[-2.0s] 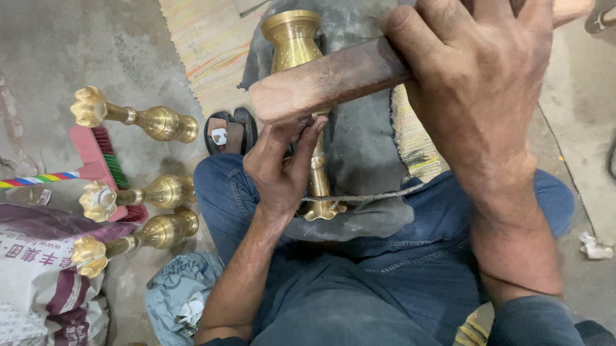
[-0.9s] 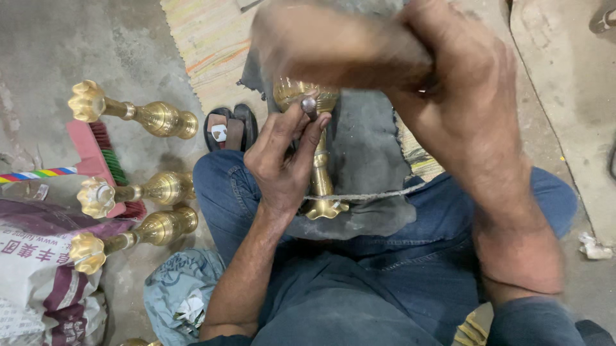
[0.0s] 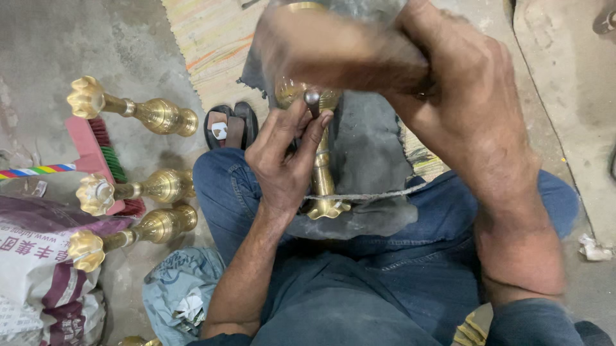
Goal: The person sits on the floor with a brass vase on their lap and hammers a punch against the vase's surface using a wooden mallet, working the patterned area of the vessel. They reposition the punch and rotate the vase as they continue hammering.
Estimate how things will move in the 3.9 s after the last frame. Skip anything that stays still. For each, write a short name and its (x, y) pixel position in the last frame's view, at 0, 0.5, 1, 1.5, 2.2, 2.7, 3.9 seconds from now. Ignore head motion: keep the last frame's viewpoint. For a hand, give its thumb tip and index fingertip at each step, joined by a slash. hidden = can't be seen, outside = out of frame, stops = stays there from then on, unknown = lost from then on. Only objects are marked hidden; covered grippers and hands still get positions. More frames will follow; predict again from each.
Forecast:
wooden mallet block: (371, 56) (370, 54) (382, 71) (370, 64) (372, 48) (383, 39) (379, 65)
right hand: (393, 69)/(406, 46) (404, 72)/(407, 37) (406, 64)/(408, 38) (408, 76)/(412, 50) (399, 66)/(406, 43) (405, 65)/(415, 41) (410, 68)/(406, 41)

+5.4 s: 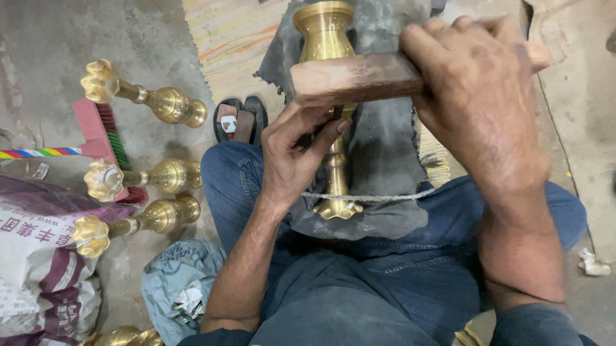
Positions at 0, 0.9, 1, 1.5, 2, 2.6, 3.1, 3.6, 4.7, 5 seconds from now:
wooden mallet block: (395, 74) (401, 63) (403, 64) (406, 59) (401, 49) (401, 56) (402, 40) (400, 51) (422, 31) (412, 61)
steel punch: (337, 111) (323, 114) (320, 113) (323, 108) (322, 96) (320, 95) (321, 91) (321, 93) (328, 88) (330, 97)
left hand: (344, 125)/(336, 108) (332, 120)/(319, 105) (329, 118)/(318, 101) (333, 116)/(321, 98) (334, 112)/(321, 89) (333, 113)/(322, 90) (333, 109)/(323, 86) (332, 112)/(322, 90) (335, 110)/(327, 80) (337, 110)/(328, 88)
right hand: (417, 77)/(420, 58) (438, 72)/(440, 47) (440, 73)/(442, 47) (453, 71)/(459, 44) (447, 76)/(451, 52) (446, 79)/(446, 49) (458, 72)/(447, 55) (449, 75)/(442, 39) (451, 73)/(448, 50) (440, 63)/(442, 39)

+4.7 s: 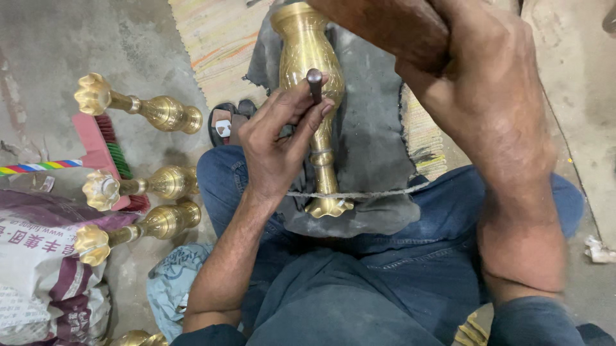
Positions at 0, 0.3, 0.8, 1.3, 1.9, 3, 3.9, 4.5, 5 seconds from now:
wooden mallet block: (404, 24) (397, 55) (395, 59) (380, 63) (394, 69) (396, 51) (385, 46) (390, 54) (386, 41)
steel punch: (316, 86) (319, 95) (321, 98) (312, 109) (312, 112) (314, 102) stops
left hand: (325, 108)/(314, 79) (327, 108)/(316, 87) (328, 111)/(317, 93) (321, 117)/(312, 107) (323, 115)/(315, 99) (325, 114)/(311, 94) (323, 116)/(311, 87) (327, 117)/(310, 88) (325, 120)/(315, 88)
right hand: (436, 65)/(430, 42) (426, 55)/(425, 31) (430, 66)/(432, 45) (404, 67)/(396, 40) (422, 67)/(428, 44) (422, 47)/(422, 32) (420, 57)/(413, 33) (420, 50)/(418, 37) (429, 56)/(419, 37)

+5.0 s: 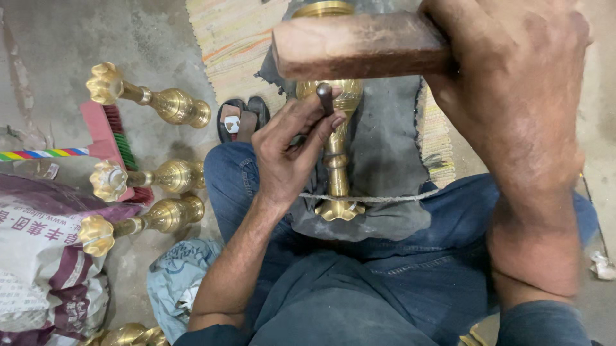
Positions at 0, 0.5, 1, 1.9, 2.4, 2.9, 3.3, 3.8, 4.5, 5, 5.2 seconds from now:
wooden mallet block: (404, 45) (399, 52) (402, 33) (415, 27) (389, 50) (396, 64) (345, 46) (351, 41) (366, 45) (410, 29) (420, 44)
steel punch: (326, 99) (328, 98) (329, 94) (333, 96) (333, 95) (328, 106) (285, 76) (297, 87) (334, 105) (350, 88) (355, 88)
left hand: (337, 121)/(329, 89) (334, 119)/(323, 91) (338, 117)/(330, 85) (337, 119)/(333, 87) (339, 120)/(334, 88) (334, 125)/(330, 102) (291, 87)/(289, 78) (299, 97)/(297, 82) (339, 127)/(334, 100) (350, 115)/(348, 83) (351, 117)/(349, 87)
right hand: (447, 62)/(439, 43) (437, 64)/(432, 40) (430, 60)/(436, 50) (403, 59)/(427, 32) (418, 66)/(425, 34) (412, 66)/(416, 39) (336, 111)/outside (349, 109)/(356, 6) (362, 101)/outside (429, 70)/(433, 18) (441, 62)/(449, 32)

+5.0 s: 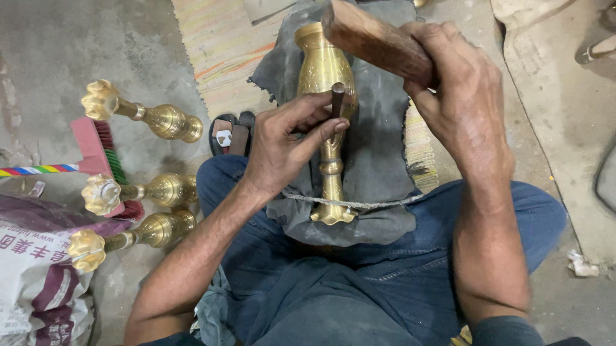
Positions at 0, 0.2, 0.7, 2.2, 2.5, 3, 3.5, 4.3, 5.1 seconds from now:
wooden mallet block: (390, 48) (399, 61) (409, 84) (406, 59) (400, 82) (404, 84) (407, 81) (443, 54) (353, 43)
steel punch: (337, 101) (342, 101) (341, 109) (341, 103) (340, 110) (341, 112) (342, 109) (343, 108) (271, 88)
left hand: (338, 126)/(335, 97) (339, 128)/(336, 100) (341, 132)/(338, 103) (338, 129)/(336, 98) (339, 130)/(339, 104) (339, 130)/(341, 106) (339, 130)/(339, 100) (338, 131)/(342, 98) (283, 98)/(273, 66)
right hand: (409, 84)/(409, 38) (419, 77)/(424, 50) (425, 97)/(436, 81) (425, 80)/(436, 62) (419, 96)/(426, 73) (425, 101)/(429, 74) (416, 96)/(433, 70) (409, 83)/(433, 57) (336, 100)/(372, 11)

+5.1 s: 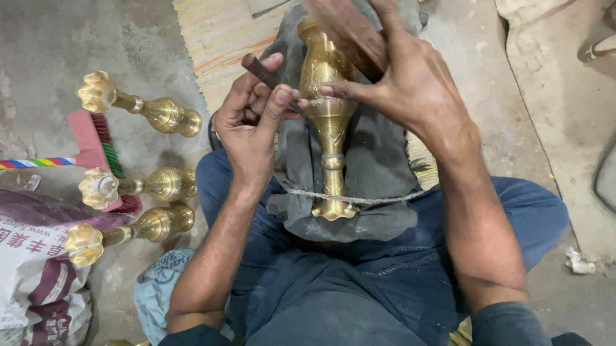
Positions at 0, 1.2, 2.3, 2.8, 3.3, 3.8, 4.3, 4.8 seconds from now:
wooden mallet block: (356, 37) (417, 42) (405, 69) (405, 60) (426, 46) (407, 74) (412, 47) (406, 57)
steel punch: (272, 82) (347, 92) (346, 97) (348, 95) (347, 94) (346, 100) (348, 95) (348, 95)
left hand: (284, 92)/(274, 60) (343, 117)/(342, 88) (345, 121)/(342, 94) (345, 122)/(344, 91) (344, 122)/(341, 89) (344, 123)/(343, 94) (343, 120)/(342, 85) (342, 120)/(345, 87)
right hand: (338, 95)/(375, 5) (431, 64)/(444, 32) (413, 76)/(433, 59) (418, 73)/(436, 57) (430, 67)/(446, 50) (422, 86)/(438, 72) (432, 69)/(446, 56) (419, 75)/(438, 58)

